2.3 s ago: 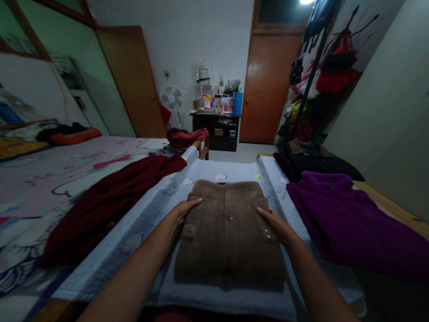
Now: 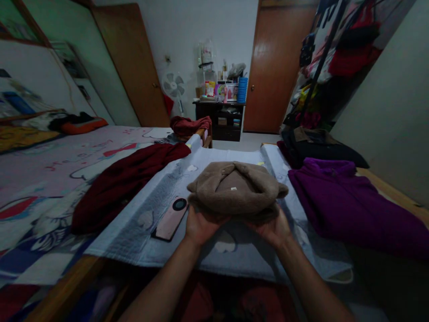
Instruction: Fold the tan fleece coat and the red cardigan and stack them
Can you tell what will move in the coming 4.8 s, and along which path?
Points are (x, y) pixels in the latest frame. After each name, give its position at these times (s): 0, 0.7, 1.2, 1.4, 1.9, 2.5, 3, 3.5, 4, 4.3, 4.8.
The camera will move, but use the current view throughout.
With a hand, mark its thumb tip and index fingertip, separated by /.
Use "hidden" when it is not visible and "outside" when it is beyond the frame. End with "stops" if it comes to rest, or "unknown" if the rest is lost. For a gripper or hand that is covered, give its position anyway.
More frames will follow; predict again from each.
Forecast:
right hand: (270, 199)/(257, 196) (280, 217)/(288, 208) unknown

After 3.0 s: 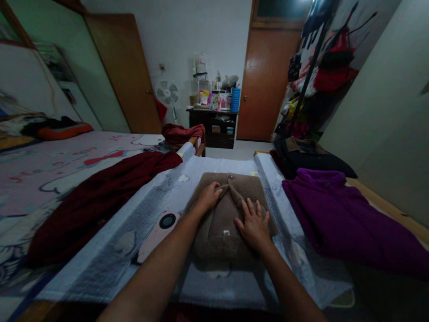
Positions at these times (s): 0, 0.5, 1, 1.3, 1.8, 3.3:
left hand: (222, 190)/(222, 186) (238, 201)/(238, 188) (238, 206)/(240, 193) (238, 209)/(239, 196) (239, 209)/(240, 196) (220, 183)/(214, 176)

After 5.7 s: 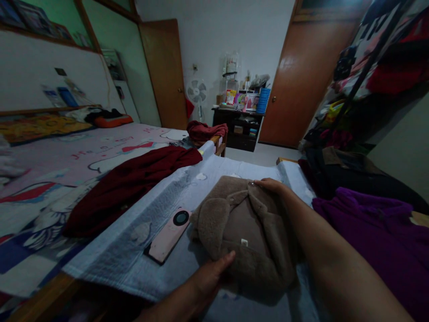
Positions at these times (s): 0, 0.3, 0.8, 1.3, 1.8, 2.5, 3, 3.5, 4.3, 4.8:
tan fleece coat: (245, 229) (245, 229) (245, 232) (250, 234) (239, 235) (235, 239) (235, 240) (236, 238) (241, 233) (245, 235)
left hand: (233, 253)/(240, 249) (235, 249)/(240, 243) (232, 243)/(233, 239) (215, 210)/(217, 205) (223, 188)/(225, 189) (217, 200)/(218, 198) (219, 196)/(217, 198) (216, 201)/(221, 193) (211, 195)/(206, 179) (215, 239)/(212, 230)
right hand: (254, 182)/(258, 187) (253, 184)/(257, 188) (257, 187)/(259, 186) (285, 207)/(279, 209) (278, 244)/(274, 237) (278, 245)/(282, 234) (281, 216)/(284, 211) (266, 204)/(269, 205) (268, 202)/(271, 204) unknown

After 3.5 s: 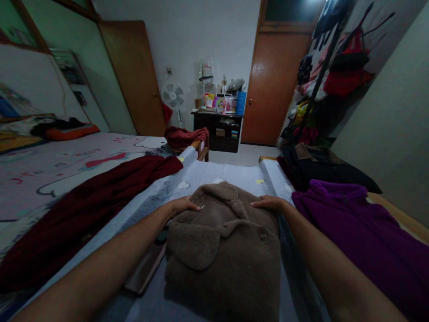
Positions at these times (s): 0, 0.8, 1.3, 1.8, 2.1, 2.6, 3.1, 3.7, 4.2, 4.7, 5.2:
tan fleece coat: (225, 245) (230, 239) (232, 244) (232, 240) (230, 240) (222, 244) (225, 244) (234, 237) (229, 251) (227, 251) (225, 252)
left hand: (200, 211)/(205, 200) (193, 205)/(187, 189) (200, 253)/(198, 243) (210, 260)/(210, 246) (200, 245)/(205, 238) (192, 220)/(196, 219) (187, 208)/(198, 220) unknown

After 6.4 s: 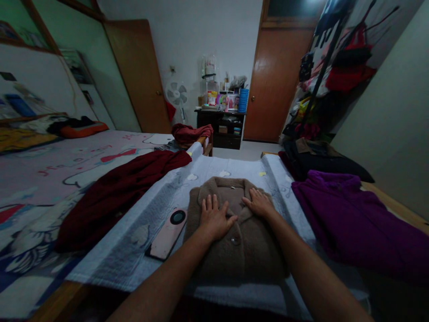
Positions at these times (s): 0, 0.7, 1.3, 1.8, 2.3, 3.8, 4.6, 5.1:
left hand: (236, 217)/(227, 202) (226, 214)/(227, 203) (213, 209)/(223, 204) (219, 198)/(210, 187) (217, 191)/(217, 180) (230, 238)/(222, 215) (210, 233)/(206, 215) (230, 242)/(230, 225)
right hand: (243, 198)/(250, 190) (232, 215)/(238, 205) (232, 218)/(236, 208) unknown

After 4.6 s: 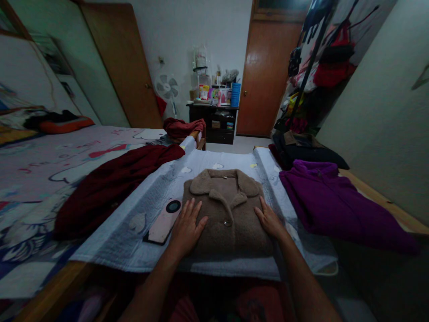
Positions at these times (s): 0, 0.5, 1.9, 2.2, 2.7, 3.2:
left hand: (204, 218)/(200, 203) (222, 223)/(222, 209) (193, 205)/(192, 201) (191, 198)/(200, 200) (193, 194)/(204, 196) (193, 189)/(202, 191)
right hand: (256, 208)/(260, 197) (239, 217)/(233, 209) (257, 204)/(257, 201) (261, 198)/(251, 203) (260, 199)/(250, 203) (266, 193)/(257, 196)

